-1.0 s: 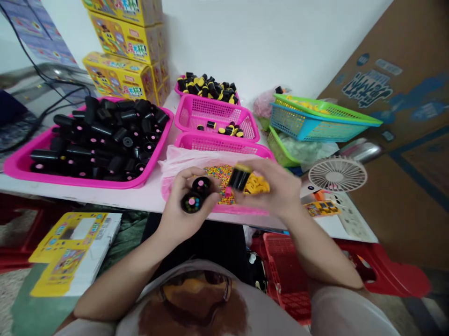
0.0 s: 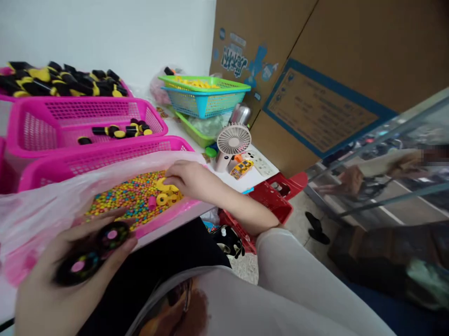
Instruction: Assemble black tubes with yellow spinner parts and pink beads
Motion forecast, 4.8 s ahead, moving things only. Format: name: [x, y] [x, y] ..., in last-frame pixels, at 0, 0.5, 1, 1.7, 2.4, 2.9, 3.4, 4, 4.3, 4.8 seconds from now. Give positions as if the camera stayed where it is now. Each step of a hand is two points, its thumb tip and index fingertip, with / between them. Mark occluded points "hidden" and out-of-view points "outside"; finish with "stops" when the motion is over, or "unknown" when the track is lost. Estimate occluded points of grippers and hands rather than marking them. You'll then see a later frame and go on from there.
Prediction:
black tube with pink tip: [112, 236] [133, 238] [128, 246] [136, 244] [125, 250] [121, 256] hidden hidden hidden hidden
black tube with pink tip: [77, 266] [111, 265] [108, 269] [119, 267] [103, 276] [98, 284] [70, 294] [99, 262] [98, 257] [86, 272]
yellow spinner cap: [166, 185] [133, 233] [126, 243] [136, 242] [137, 238] [131, 248] hidden hidden hidden hidden
yellow spinner cap: hidden hidden hidden hidden hidden hidden hidden [167, 196] [105, 247] [90, 264]
left hand: [129, 233]/[112, 218] [152, 239]/[139, 220] [151, 247]/[111, 209] [158, 246]/[118, 204] [154, 250]/[103, 205] [148, 257]/[99, 211] [115, 260]/[90, 285] [122, 261]/[88, 259] [119, 264]/[93, 246] [99, 277]/[87, 249]
right hand: [162, 184]/[162, 187] [133, 235]/[133, 227] [138, 255]/[93, 247] [146, 254]/[107, 242] [152, 236]/[128, 241] [123, 260]/[110, 240] [120, 132]/[124, 115] [166, 201]/[162, 200] [131, 233]/[103, 241] [123, 262]/[74, 278]

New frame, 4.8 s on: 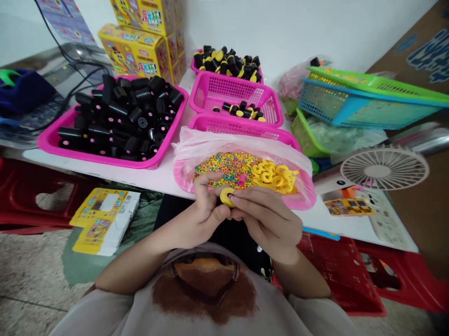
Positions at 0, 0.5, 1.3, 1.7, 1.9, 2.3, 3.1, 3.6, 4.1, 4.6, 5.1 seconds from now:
black tube with pink tip: [224, 200] [232, 213] [237, 244] [246, 219] [242, 93] hidden hidden hidden hidden hidden hidden
yellow spinner cap: [227, 196] [234, 201] [238, 248] [252, 222] [247, 88] hidden hidden hidden hidden hidden hidden
black tube with pink tip: hidden hidden hidden hidden hidden hidden [105, 30] [216, 179] [258, 204] [253, 214] [247, 230]
black tube with pink tip: hidden hidden hidden hidden hidden hidden hidden [211, 191] [252, 188] [253, 193] [237, 206]
black tube with pink tip: hidden hidden hidden hidden hidden hidden hidden [213, 206] [210, 170] [231, 215] [223, 235]
left hand: [231, 209]/[226, 184] [234, 199]/[231, 193] [217, 244]/[238, 251] [240, 222]/[258, 214] [250, 108]/[254, 61] [163, 110]/[154, 69] [140, 58]/[127, 30] [231, 219]/[210, 201] [213, 189]/[223, 183] [235, 217]/[250, 188] [242, 246]/[251, 187]
right hand: [236, 210]/[230, 199] [226, 220]/[230, 200] [248, 259]/[220, 211] [253, 235]/[246, 197] [225, 249]/[211, 230] [233, 247]/[222, 248] [226, 244]/[214, 245] [215, 236]/[221, 173] [254, 218]/[256, 179] [243, 225]/[267, 174] [246, 259]/[246, 187]

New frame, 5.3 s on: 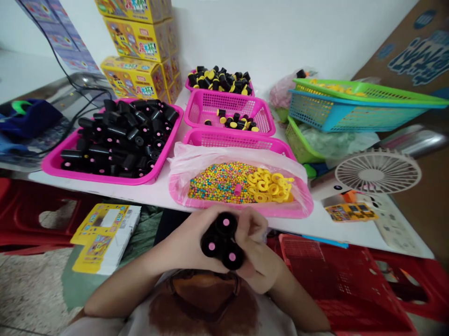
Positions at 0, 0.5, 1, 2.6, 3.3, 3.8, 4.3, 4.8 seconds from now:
black tube with pink tip: [232, 256] [216, 192] [214, 190] [213, 178] [216, 183] [220, 184] [220, 184] [216, 180]
black tube with pink tip: [226, 224] [205, 174] [205, 174] [201, 166] [205, 169] [210, 172] [210, 171] [205, 168]
black tube with pink tip: [211, 245] [196, 192] [195, 191] [196, 181] [199, 185] [203, 186] [203, 186] [199, 183]
left hand: [232, 267]/[239, 218] [216, 201]/[215, 167] [212, 200]/[213, 167] [214, 188]/[206, 165] [217, 194]/[211, 170] [217, 196]/[216, 164] [217, 196]/[215, 168] [216, 192]/[211, 167]
right hand: [222, 267]/[230, 212] [241, 186]/[232, 190] [224, 192]/[214, 195] [227, 190]/[224, 195] [226, 185]/[218, 179] [228, 159]/[203, 167] [239, 160]/[217, 170] unknown

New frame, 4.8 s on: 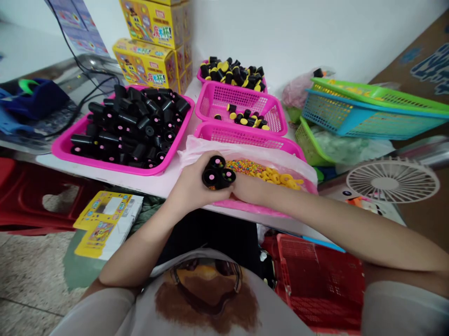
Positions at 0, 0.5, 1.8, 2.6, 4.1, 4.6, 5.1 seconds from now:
black tube with pink tip: [228, 176] [223, 171] [226, 171] [232, 180] [238, 182] [237, 186] [235, 189]
black tube with pink tip: [217, 163] [212, 159] [215, 159] [222, 167] [229, 170] [230, 172] [229, 174]
black tube with pink tip: [210, 177] [206, 173] [209, 172] [216, 181] [223, 184] stops
yellow spinner cap: hidden hidden [263, 179] [272, 181] [241, 178] [239, 182] [235, 186]
left hand: [228, 188]/[223, 162] [226, 183]/[218, 158] [227, 182]/[220, 162] [232, 193]/[227, 167] [245, 197]/[240, 165] [247, 199]/[239, 167] [240, 201]/[239, 175]

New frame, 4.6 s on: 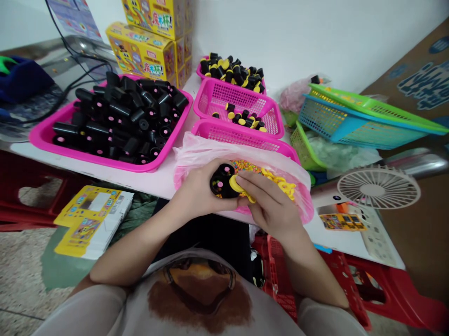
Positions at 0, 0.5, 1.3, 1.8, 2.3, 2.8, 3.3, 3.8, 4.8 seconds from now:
black tube with pink tip: [234, 187] [231, 190] [232, 188] [261, 115] hidden hidden hidden hidden hidden
black tube with pink tip: [227, 172] [226, 174] [224, 172] [223, 171] [228, 178] [231, 183] [229, 191] [229, 195] [231, 188]
black tube with pink tip: [218, 185] [218, 187] [216, 188] [212, 183] [213, 186] [216, 189] [215, 191] [215, 198] [215, 197]
yellow spinner cap: [236, 183] [232, 187] [234, 185] [263, 109] hidden hidden hidden hidden hidden
yellow spinner cap: hidden hidden hidden hidden hidden [266, 184] [233, 188] [230, 194] [231, 185]
left hand: [243, 200]/[236, 167] [236, 202]/[236, 175] [235, 196]/[233, 169] [232, 181]/[229, 170] [237, 187]/[234, 173] [240, 195]/[239, 181] [240, 203]/[238, 158] [241, 210]/[236, 159] [240, 200]/[232, 157]
right hand: [246, 197]/[230, 181] [231, 206]/[226, 186] [233, 188]/[228, 183] [277, 111]/[283, 100] [257, 187]/[257, 191] [258, 192]/[256, 187] [238, 204]/[226, 170] [226, 237]/[224, 180] [232, 188]/[221, 189]

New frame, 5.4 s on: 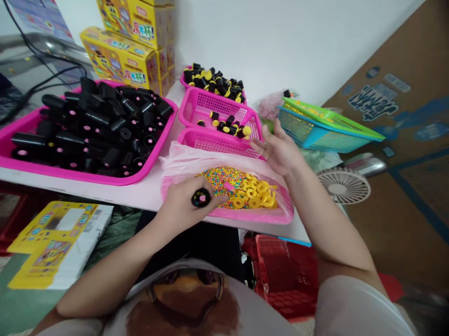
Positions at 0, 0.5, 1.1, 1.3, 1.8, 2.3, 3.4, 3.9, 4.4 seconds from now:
black tube with pink tip: [201, 198] [208, 191] [209, 186] [211, 190] [224, 225] [234, 242] hidden hidden hidden
yellow spinner cap: hidden [243, 199] [214, 183] [215, 186] [227, 214] [236, 243] hidden hidden hidden
bunch of black tubes: hidden hidden hidden hidden hidden hidden [101, 123] [111, 115] [67, 101]
left hand: [227, 198]/[209, 202] [220, 194]/[214, 190] [226, 192]/[225, 179] [215, 191]/[216, 174] [229, 199]/[228, 196] [229, 237]/[234, 215] [113, 137]/[110, 110] [115, 138]/[107, 107] [85, 127]/[83, 108]
right hand: [258, 127]/[259, 119] [243, 200]/[238, 205] [227, 198]/[214, 185] [226, 204]/[216, 194] [222, 225]/[225, 210] [247, 261]/[253, 228] [258, 162]/[250, 154] [246, 198]/[237, 194] [240, 207]/[231, 205]

